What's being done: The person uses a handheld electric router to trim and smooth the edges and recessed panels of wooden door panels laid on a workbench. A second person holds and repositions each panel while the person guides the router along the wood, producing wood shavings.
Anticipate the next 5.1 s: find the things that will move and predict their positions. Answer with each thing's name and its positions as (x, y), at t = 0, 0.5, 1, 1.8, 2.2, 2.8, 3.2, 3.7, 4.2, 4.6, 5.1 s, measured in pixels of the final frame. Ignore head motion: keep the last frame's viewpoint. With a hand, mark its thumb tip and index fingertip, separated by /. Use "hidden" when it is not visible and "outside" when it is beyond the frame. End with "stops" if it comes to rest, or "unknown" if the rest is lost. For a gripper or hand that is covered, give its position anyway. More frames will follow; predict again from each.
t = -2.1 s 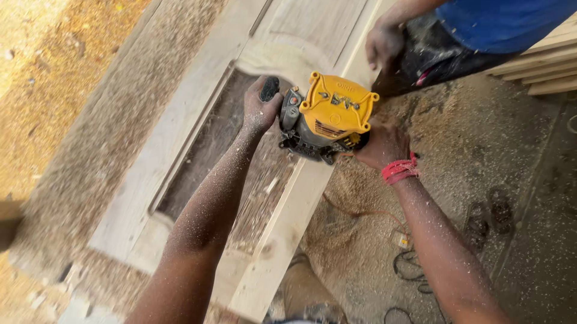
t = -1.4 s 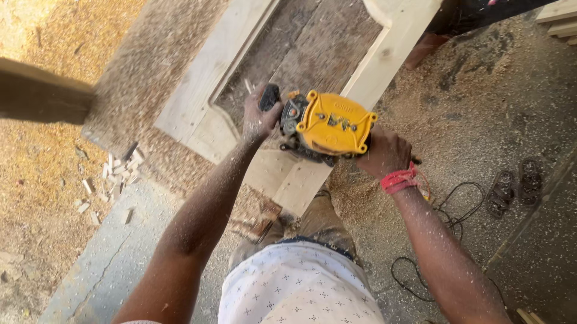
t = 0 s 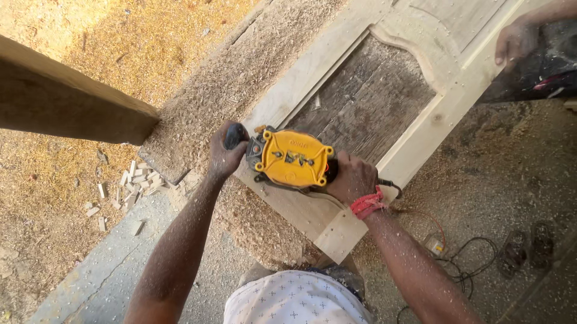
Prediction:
yellow and black electric router: (288, 159) (267, 137) (300, 102) (384, 14) (385, 40) (333, 303) outside outside outside outside outside
left hand: (249, 142)/(245, 134) (227, 117)/(227, 109) (261, 78)/(260, 71) outside (353, 14)/(344, 0) (271, 282)/(271, 261) outside/(249, 318) outside outside outside outside/(219, 322)
right hand: (310, 181)/(339, 169) (310, 155)/(324, 147) (338, 125)/(352, 116) (405, 46)/(417, 31) (405, 69)/(416, 51) (372, 279)/(390, 252) (363, 314)/(382, 291) outside/(376, 308) outside/(365, 302) (342, 317)/(362, 293) (341, 314)/(367, 293)

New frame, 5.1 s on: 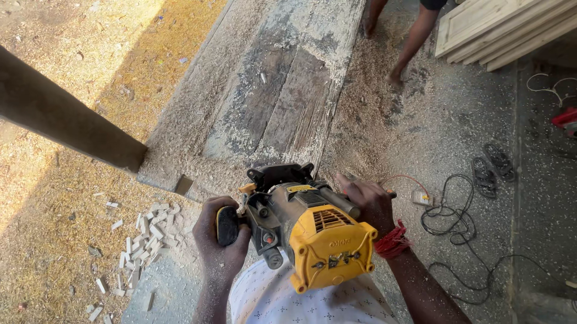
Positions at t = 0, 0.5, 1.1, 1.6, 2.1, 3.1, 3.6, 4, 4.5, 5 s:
yellow and black electric router: (309, 229) (304, 224) (305, 219) (303, 220) (307, 220) (310, 222) (312, 220) (310, 219) (316, 219) (321, 215)
left hand: (243, 226)/(235, 204) (239, 219)/(233, 198) (242, 216)/(236, 196) (241, 218)/(236, 197) (244, 216)/(239, 197) (248, 218)/(241, 198) (248, 218)/(242, 198) (247, 219)/(240, 199) (251, 220)/(243, 200) (257, 217)/(248, 196)
right hand: (332, 200)/(340, 172) (328, 201)/(339, 169) (334, 200)/(323, 183) (333, 200)/(333, 174) (332, 206)/(340, 172) (337, 204)/(343, 170) (341, 199)/(344, 171) (338, 202)/(342, 170) (342, 201)/(343, 172) (346, 197)/(348, 169)

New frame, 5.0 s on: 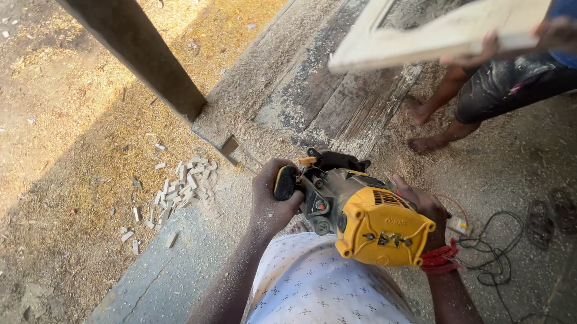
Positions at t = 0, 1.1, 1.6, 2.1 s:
yellow and black electric router: (359, 209) (353, 193) (364, 122) (358, 30)
left hand: (298, 192)/(294, 170) (294, 173)/(294, 154) (318, 97)/(316, 85) (324, 16)/(322, 13)
right hand: (388, 199)/(399, 171) (382, 188)/(393, 159) (395, 133)/(404, 102) (384, 48)/(392, 35)

